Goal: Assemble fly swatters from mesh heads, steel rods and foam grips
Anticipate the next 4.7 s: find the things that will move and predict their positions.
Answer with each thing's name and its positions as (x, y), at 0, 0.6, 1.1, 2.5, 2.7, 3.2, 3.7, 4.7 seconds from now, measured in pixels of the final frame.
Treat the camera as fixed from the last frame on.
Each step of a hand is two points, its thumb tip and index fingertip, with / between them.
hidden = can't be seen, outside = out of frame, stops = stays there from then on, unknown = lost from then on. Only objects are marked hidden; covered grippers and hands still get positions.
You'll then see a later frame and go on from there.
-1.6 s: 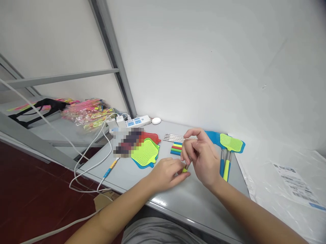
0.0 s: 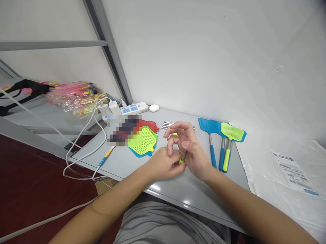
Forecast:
telescopic steel rod: (184, 154) (171, 149) (204, 119) hidden hidden hidden hidden hidden
neon yellow foam grip: (181, 162) (183, 154) (184, 147) (179, 138) (183, 141) (185, 138) (183, 141) (181, 142)
right hand: (181, 141)/(173, 131) (161, 154)/(166, 159) (196, 113)/(193, 131) (182, 160)/(180, 169) (183, 164)/(180, 174) (180, 164)/(177, 167) (178, 163)/(174, 162) (185, 167)/(182, 171)

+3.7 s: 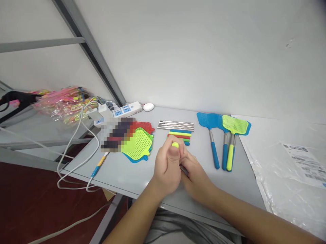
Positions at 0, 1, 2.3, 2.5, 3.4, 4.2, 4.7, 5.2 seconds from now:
telescopic steel rod: hidden hidden (101, 151) (110, 149) (167, 149) (216, 75) (219, 140) (220, 141)
neon yellow foam grip: (175, 147) (164, 156) (103, 164) (110, 161) (151, 166) (209, 95) (208, 150) (209, 150)
neon yellow mesh swatter head: (137, 144) (137, 144) (134, 150) (136, 150) (219, 146) (275, 116) (263, 126) (251, 128)
left hand: (175, 149)/(182, 159) (156, 161)/(181, 170) (102, 159)/(114, 169) (105, 157)/(117, 167) (159, 160)/(154, 173) (219, 84)/(216, 98) (211, 144)/(213, 156) (212, 146)/(220, 155)
right hand: (175, 168)/(170, 167) (182, 174)/(180, 178) (131, 166)/(131, 153) (132, 165)/(132, 156) (229, 146)/(226, 145) (266, 116)/(252, 129) (248, 130)/(246, 144) (246, 133)/(247, 151)

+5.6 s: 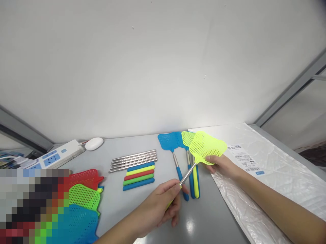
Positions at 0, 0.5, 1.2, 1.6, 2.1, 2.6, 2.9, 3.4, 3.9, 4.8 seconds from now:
telescopic steel rod: (187, 174) (187, 174) (184, 176) (187, 188) (185, 184) (186, 180) (187, 181) (186, 174) (190, 183) (198, 184)
neon yellow foam grip: (169, 205) hidden hidden outside (161, 224) (158, 225) (157, 226) (160, 231) (164, 236) outside
neon yellow mesh swatter head: (207, 147) (207, 147) (205, 149) (202, 157) (204, 154) (207, 151) (210, 151) (217, 142) (214, 143) (232, 135)
left hand: (180, 182)/(190, 193) (180, 183)/(188, 193) (180, 186)/(180, 199) (186, 192)/(193, 205) (182, 185)/(183, 204) (182, 187)/(179, 205) (179, 186)/(175, 208) (179, 189)/(169, 206) (185, 198)/(195, 208) (190, 197)/(184, 227)
right hand: (204, 157)/(213, 173) (201, 151)/(201, 162) (197, 155)/(200, 169) (196, 167)/(190, 166) (199, 161)/(192, 154) (201, 156)/(195, 148) (203, 157)/(197, 150) (209, 148)/(207, 145) (199, 164)/(205, 173) (205, 160)/(218, 177)

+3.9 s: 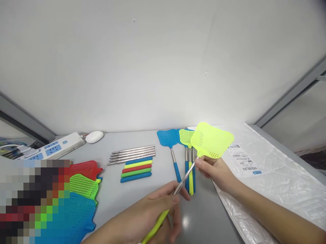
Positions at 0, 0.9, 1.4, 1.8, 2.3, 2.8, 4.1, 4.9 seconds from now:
telescopic steel rod: (185, 178) (193, 179) (193, 177) (191, 172) (193, 169) (199, 172) (219, 161) (200, 145)
neon yellow foam grip: (157, 226) (144, 243) (146, 241) (144, 232) (136, 234) (129, 237) hidden (116, 167)
neon yellow mesh swatter head: (211, 140) (230, 133) (229, 133) (231, 130) (247, 114) (262, 119) (276, 119) (258, 122)
left hand: (179, 191)/(188, 201) (185, 191)/(177, 219) (183, 191)/(183, 222) (182, 183)/(174, 204) (178, 187)/(168, 208) (181, 191)/(168, 210) (168, 193)/(157, 202) (107, 173)/(112, 163)
right hand: (195, 160)/(201, 169) (202, 156)/(214, 174) (190, 174)/(193, 180) (193, 161)/(195, 174) (214, 135)/(218, 148) (195, 165)/(207, 181) (206, 153)/(216, 168) (216, 133)/(226, 146)

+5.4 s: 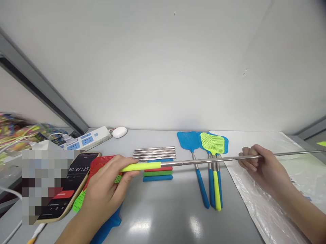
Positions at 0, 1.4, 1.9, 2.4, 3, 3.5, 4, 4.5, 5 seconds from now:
telescopic steel rod: (239, 158) (241, 161) (218, 152) (205, 149) (213, 161) (222, 174) (210, 165) (185, 152) (181, 155)
neon yellow foam grip: (141, 166) (151, 169) (128, 152) (115, 147) (144, 162) (167, 178) (152, 168) (134, 158) (129, 159)
neon yellow mesh swatter head: (322, 144) outside outside outside (310, 161) (309, 168) (294, 162) (254, 145) (253, 149)
left hand: (132, 169)/(137, 162) (143, 176)/(147, 170) (117, 158)/(122, 147) (105, 156)/(110, 141) (137, 167)/(141, 161) (158, 182)/(162, 176) (143, 172)/(148, 168) (127, 164)/(133, 160) (124, 164)/(131, 161)
right hand: (252, 145)/(256, 161) (262, 144)/(239, 150) (278, 138)/(259, 139) (278, 138)/(259, 136) (257, 146)/(242, 149) (252, 154)/(229, 166) (262, 167)/(230, 158) (258, 148)/(250, 147) (253, 152)/(243, 150)

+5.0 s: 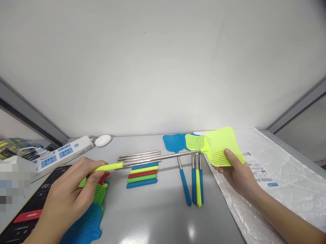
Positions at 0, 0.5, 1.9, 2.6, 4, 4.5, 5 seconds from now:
telescopic steel rod: (162, 158) (167, 162) (168, 171) (171, 172) (187, 157) stops
neon yellow foam grip: (107, 167) (120, 172) (141, 181) (145, 186) (194, 188) (194, 184) (194, 184)
neon yellow mesh swatter head: (224, 146) (218, 151) (204, 156) (203, 153) (184, 140) stops
left hand: (101, 173)/(109, 169) (114, 177)/(121, 174) (136, 185)/(138, 181) (141, 191)/(147, 184) (193, 170)/(189, 180) (190, 186)/(182, 192) (203, 216)/(190, 194)
right hand: (224, 149)/(216, 148) (217, 154)/(208, 154) (208, 166)/(205, 166) (211, 159)/(204, 155) (205, 162)/(203, 167) (207, 171)/(214, 177) (206, 178)/(214, 183)

